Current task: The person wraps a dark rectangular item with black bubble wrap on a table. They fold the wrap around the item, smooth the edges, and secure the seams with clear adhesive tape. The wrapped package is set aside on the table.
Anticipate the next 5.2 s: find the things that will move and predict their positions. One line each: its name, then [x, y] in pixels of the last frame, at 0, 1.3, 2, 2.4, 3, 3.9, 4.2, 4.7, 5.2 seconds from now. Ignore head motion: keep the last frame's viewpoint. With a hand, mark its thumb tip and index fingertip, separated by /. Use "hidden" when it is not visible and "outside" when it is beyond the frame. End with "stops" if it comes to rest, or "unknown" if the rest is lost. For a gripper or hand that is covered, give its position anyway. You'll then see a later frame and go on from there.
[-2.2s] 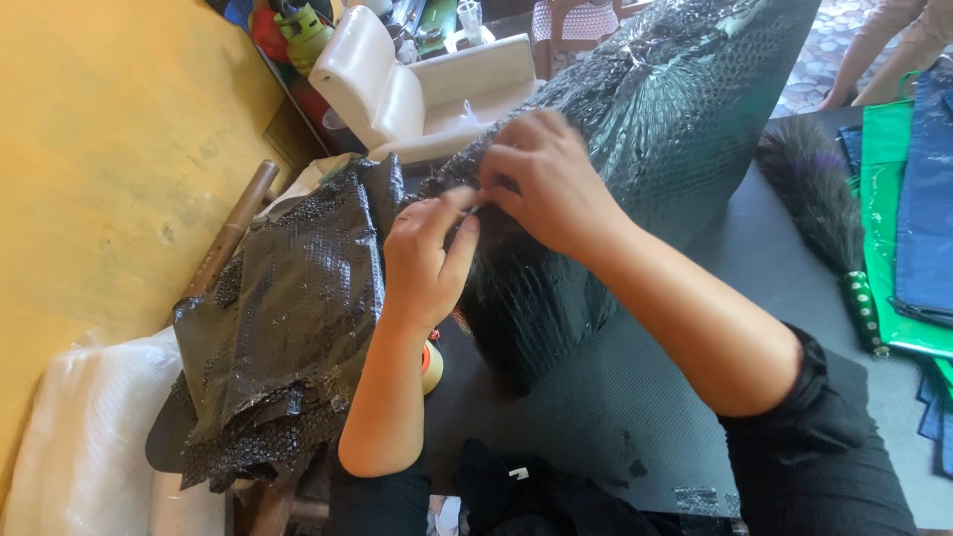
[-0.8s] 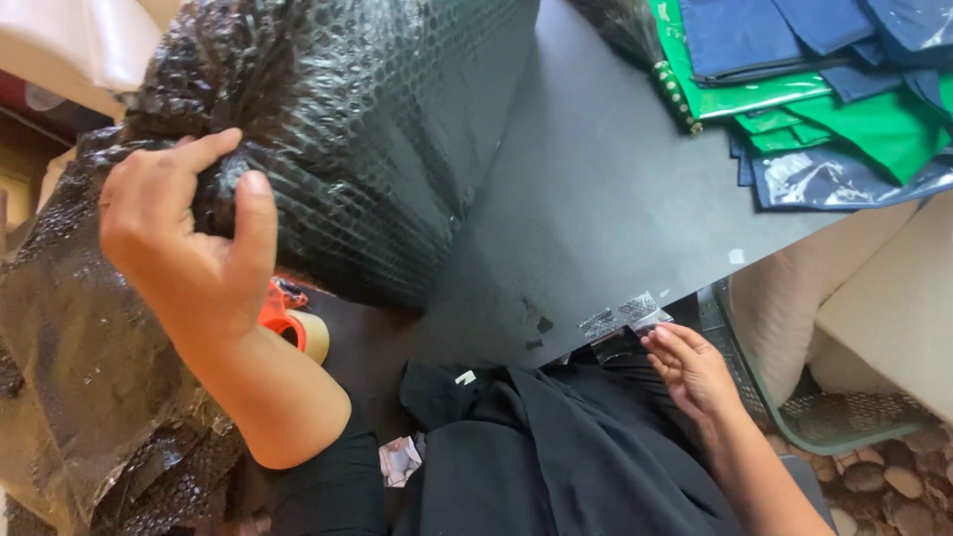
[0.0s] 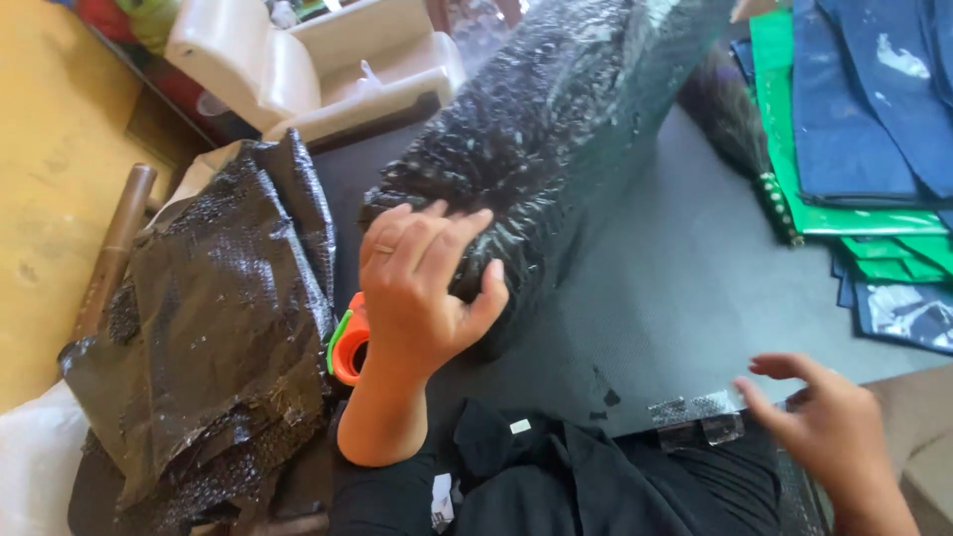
black bubble-wrapped package: [551, 156] [545, 132] [548, 118] [544, 91] [523, 78] [518, 77] [520, 72] [522, 75] [495, 114]
clear tape strip: [715, 404] [702, 384] [473, 151] [446, 138] [394, 118] [352, 100] [340, 95] stops
left hand: [491, 259]/[487, 217] [487, 253]/[486, 209] [478, 251]/[471, 204] [472, 246]/[463, 203] [461, 245]/[454, 202] [445, 242]/[436, 200] [464, 246]/[404, 168] [486, 255]/[331, 220] [346, 236]/[239, 156]
right hand: [742, 394]/[753, 372] [725, 397]/[733, 415] [531, 211]/[518, 163] [515, 195]/[463, 133] [498, 185]/[466, 180] [485, 187]/[439, 181] [488, 171]/[446, 115] [495, 226]/[452, 117] [842, 24]/outside

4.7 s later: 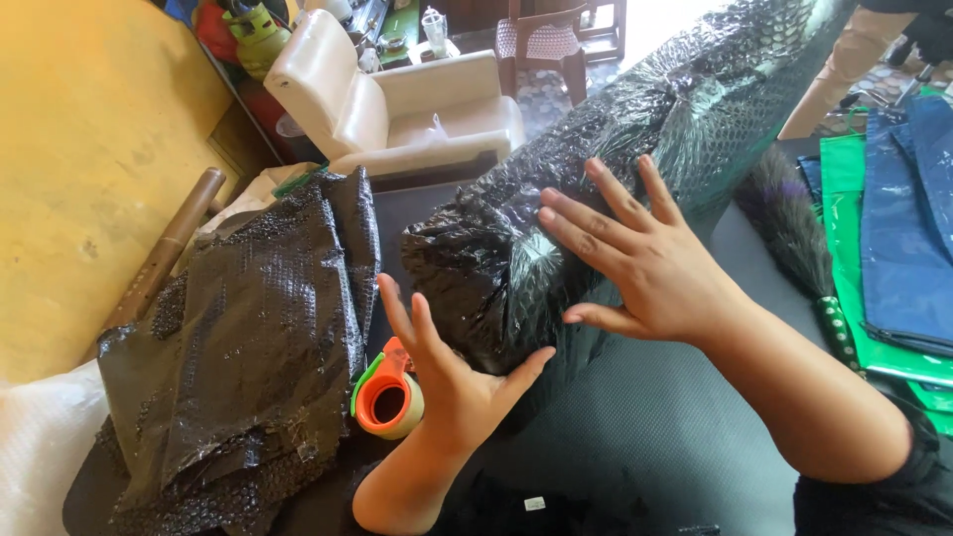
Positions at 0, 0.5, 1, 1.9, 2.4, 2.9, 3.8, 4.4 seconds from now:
black bubble-wrapped package: [618, 194] [574, 210] [569, 202] [637, 286] [651, 277] [662, 285] [632, 309] [658, 307]
left hand: [548, 348]/[415, 298] [411, 298]/[335, 215] [364, 273]/[314, 192] [779, 373]/[884, 252] [900, 385]/outside [937, 397]/[950, 334] [919, 368]/[903, 353] [930, 364]/[903, 355]
right hand: [565, 325]/[541, 216] [940, 188]/outside [787, 141]/[846, 94] outside outside outside/[945, 306] [943, 341]/outside outside/[934, 341]

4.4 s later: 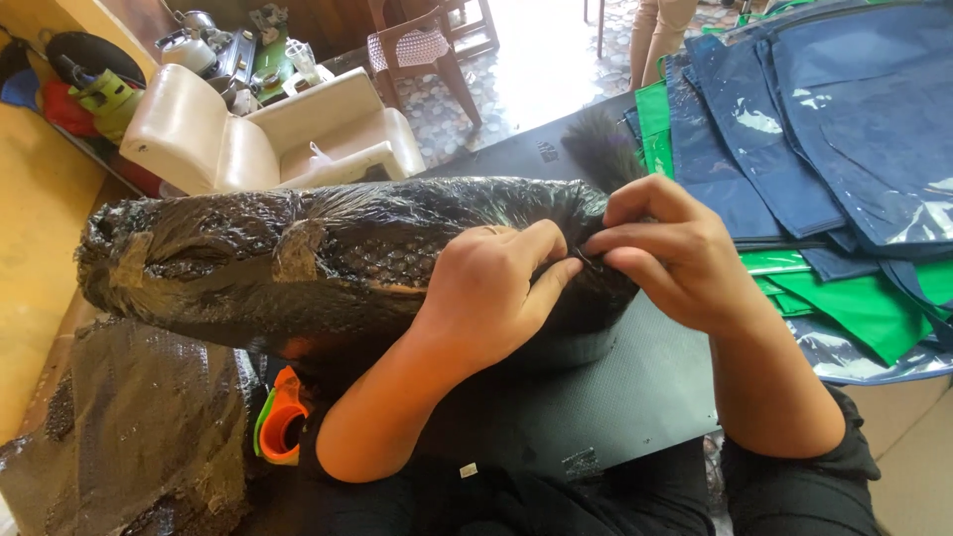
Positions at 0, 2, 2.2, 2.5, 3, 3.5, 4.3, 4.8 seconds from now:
black bubble-wrapped package: [372, 275] hidden [400, 251] [390, 239] [391, 245] [405, 243] [411, 231] [390, 233]
clear tape strip: [579, 460] [586, 470] [578, 457] [572, 424] [510, 390] [608, 197] [576, 180] [562, 181]
left hand: [571, 264]/[559, 262] [573, 473]/[576, 475] [567, 459]/[568, 462] [557, 436]/[554, 435] [487, 399]/[487, 404] [601, 230]/[595, 217] [559, 234]/[583, 191] [562, 242]/[585, 183]

